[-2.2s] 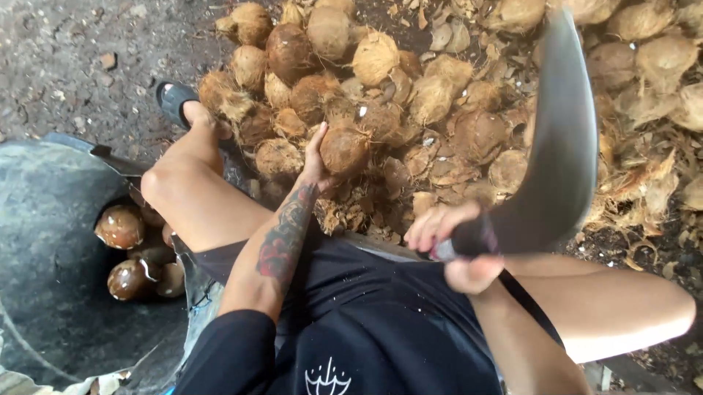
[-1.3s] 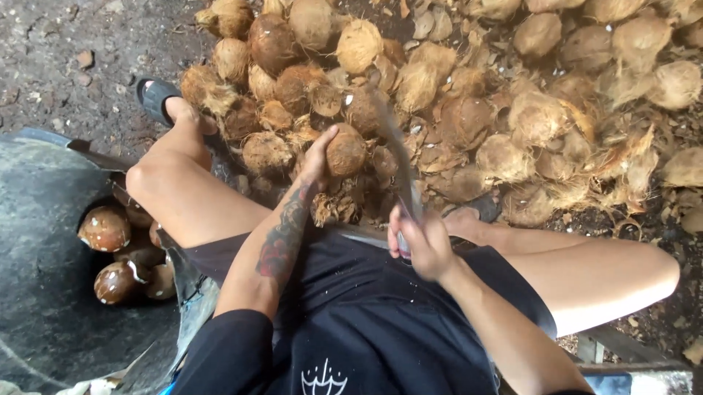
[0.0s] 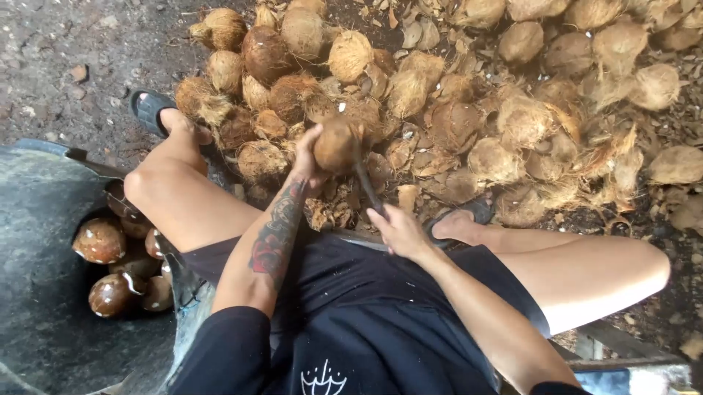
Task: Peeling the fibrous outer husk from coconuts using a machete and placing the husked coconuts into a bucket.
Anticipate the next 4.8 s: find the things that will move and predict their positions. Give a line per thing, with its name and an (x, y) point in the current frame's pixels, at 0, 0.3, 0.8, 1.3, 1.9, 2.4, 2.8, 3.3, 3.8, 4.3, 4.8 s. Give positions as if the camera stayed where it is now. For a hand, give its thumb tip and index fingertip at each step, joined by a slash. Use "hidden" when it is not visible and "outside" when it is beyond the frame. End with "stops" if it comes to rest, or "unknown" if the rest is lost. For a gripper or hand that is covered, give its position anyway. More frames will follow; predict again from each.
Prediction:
curved machete: (366, 181) (388, 193) (376, 183) (391, 194) (378, 192) (547, 255) (375, 189) (381, 179) (556, 239) (435, 183) (400, 192)
left hand: (311, 121)/(330, 124) (328, 122)/(344, 117) (329, 123)/(344, 129) (323, 124)/(342, 130) (310, 122)/(335, 127) (319, 134)/(333, 135) (335, 132)/(344, 131) (330, 122)/(339, 130) (333, 135)/(328, 131) (316, 120)/(328, 118) (316, 123)/(338, 124)
right hand: (370, 211)/(377, 229) (389, 226)/(383, 253) (380, 213)/(392, 244) (388, 208)/(391, 227) (384, 215)/(390, 234) (419, 256)/(414, 248) (385, 221)/(397, 238) (402, 218)/(404, 236) (418, 233)/(420, 246) (407, 215)/(408, 233) (397, 227)/(399, 234)

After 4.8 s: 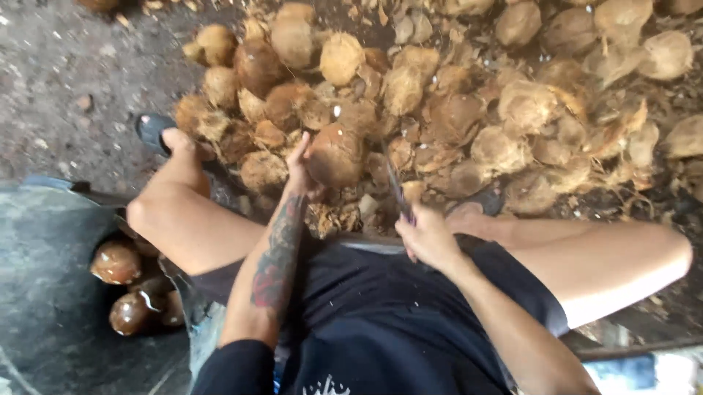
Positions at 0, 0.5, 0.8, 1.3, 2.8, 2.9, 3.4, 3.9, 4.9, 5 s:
curved machete: (399, 192) (387, 195) (393, 207) (386, 206) (409, 188) (466, 169) (395, 174) (380, 199) (442, 162) (530, 242)
left hand: (309, 130)/(333, 128) (324, 135)/(341, 135) (345, 149)/(349, 123) (319, 125)/(338, 126) (309, 134)/(333, 136) (311, 139)/(335, 143) (297, 129)/(330, 119) (336, 149)/(334, 129) (314, 137)/(333, 137) (318, 143)/(335, 145)
right hand: (398, 227)/(401, 235) (390, 228)/(396, 244) (384, 240)/(389, 252) (387, 231)/(395, 230) (402, 229)/(406, 237) (405, 231)/(408, 241) (399, 232)/(404, 239) (385, 240)/(391, 248) (400, 222)/(407, 238) (401, 236)/(407, 242)

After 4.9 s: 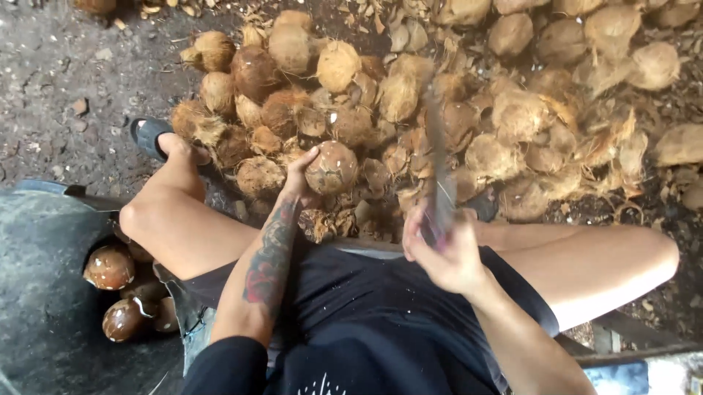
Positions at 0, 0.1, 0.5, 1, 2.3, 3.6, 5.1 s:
brown coconut: (331, 168) (333, 171) (336, 169) (334, 163) (334, 151) (334, 165) (331, 171)
curved machete: (442, 170) (529, 250) (404, 207) (391, 220) (447, 165) (444, 173) (538, 285)
right hand: (401, 229)/(407, 246) (401, 244)/(407, 250) (398, 235)/(404, 256) (391, 246)/(395, 253) (381, 269)/(385, 273) (406, 228)/(415, 251) (402, 239)/(404, 249)

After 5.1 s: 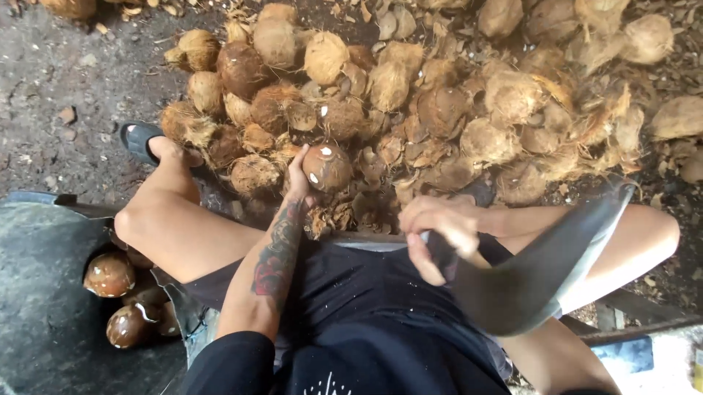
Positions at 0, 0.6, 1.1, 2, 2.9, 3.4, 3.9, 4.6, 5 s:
brown coconut: (326, 167) (336, 160) (332, 165) (319, 153) (327, 164) stops
curved machete: (538, 269) (371, 206) (421, 239) (399, 211) (442, 159) (390, 183) (389, 206) (405, 204) (547, 244)
left hand: (307, 145)/(327, 150) (315, 131)/(335, 134) (312, 137)/(333, 144) (296, 129)/(313, 129) (309, 143)/(322, 145) (305, 134)/(327, 144) (306, 135)/(324, 142) (308, 140)/(330, 144) (307, 147)/(322, 149)
right hand: (400, 231)/(402, 241) (372, 262)/(380, 265) (399, 241)/(400, 246) (393, 237)/(397, 243) (393, 234)/(397, 247) (397, 229)/(400, 236) (385, 232)/(391, 241) (405, 230)/(407, 231) (396, 229)/(399, 235)

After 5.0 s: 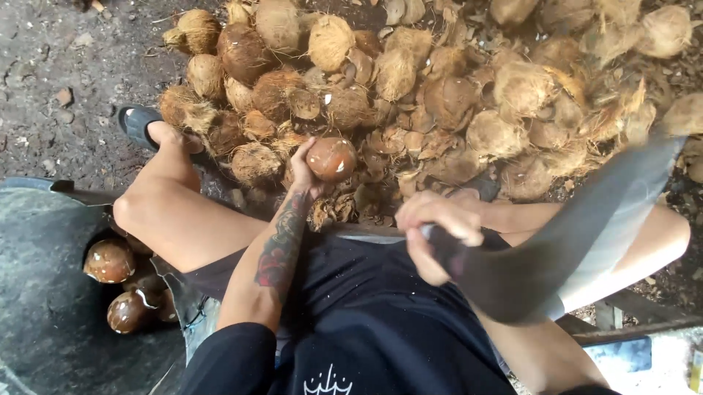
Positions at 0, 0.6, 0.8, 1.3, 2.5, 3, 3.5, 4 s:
brown coconut: (331, 159) (325, 156) (316, 151) (319, 148) (334, 144) (324, 147) stops
curved machete: (560, 247) (462, 168) (351, 185) (359, 182) (371, 196) (363, 186) (347, 183) (371, 168)
left hand: (312, 138)/(327, 140) (299, 129)/(324, 133) (292, 134)/(315, 138) (295, 129)/(316, 135) (304, 123)/(330, 129) (296, 134)/(322, 140) (305, 122)/(321, 127) (304, 126)/(327, 133)
right hand: (403, 225)/(406, 232) (400, 225)/(405, 224) (380, 227)/(381, 214) (378, 221)/(383, 210) (389, 225)/(391, 220) (380, 225)/(385, 228) (382, 225)/(381, 207) (381, 211)/(385, 205)

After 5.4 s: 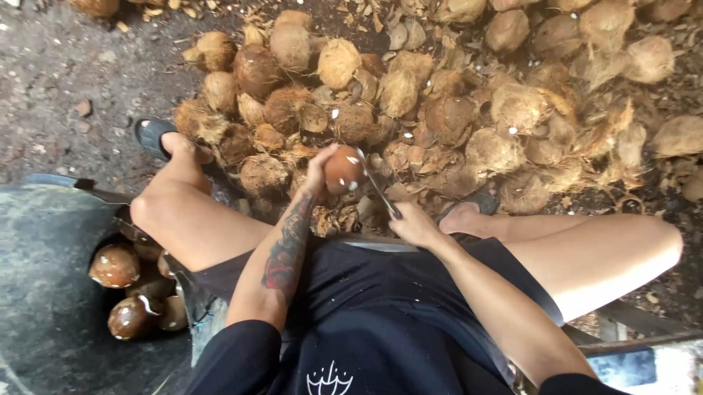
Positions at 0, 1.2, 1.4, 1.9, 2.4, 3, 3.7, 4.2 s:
brown coconut: (343, 169) (329, 153) (330, 159) (339, 165) (337, 163) (341, 170) (347, 162) (343, 151)
curved machete: (379, 192) (395, 158) (376, 190) (363, 207) (379, 223) (369, 209) (375, 188) (405, 197)
left hand: (335, 145)/(343, 144) (307, 130)/(327, 134) (308, 135)/(328, 140) (348, 134)/(338, 151) (333, 131)/(338, 140) (333, 142)/(344, 152) (336, 136)/(343, 146) (329, 125)/(340, 131)
right hand: (388, 223)/(394, 225) (396, 202)/(403, 203) (384, 219)/(387, 210) (399, 224)/(393, 214) (402, 225)/(397, 216) (402, 215)/(401, 212) (396, 223)/(394, 219) (401, 218)/(401, 219)

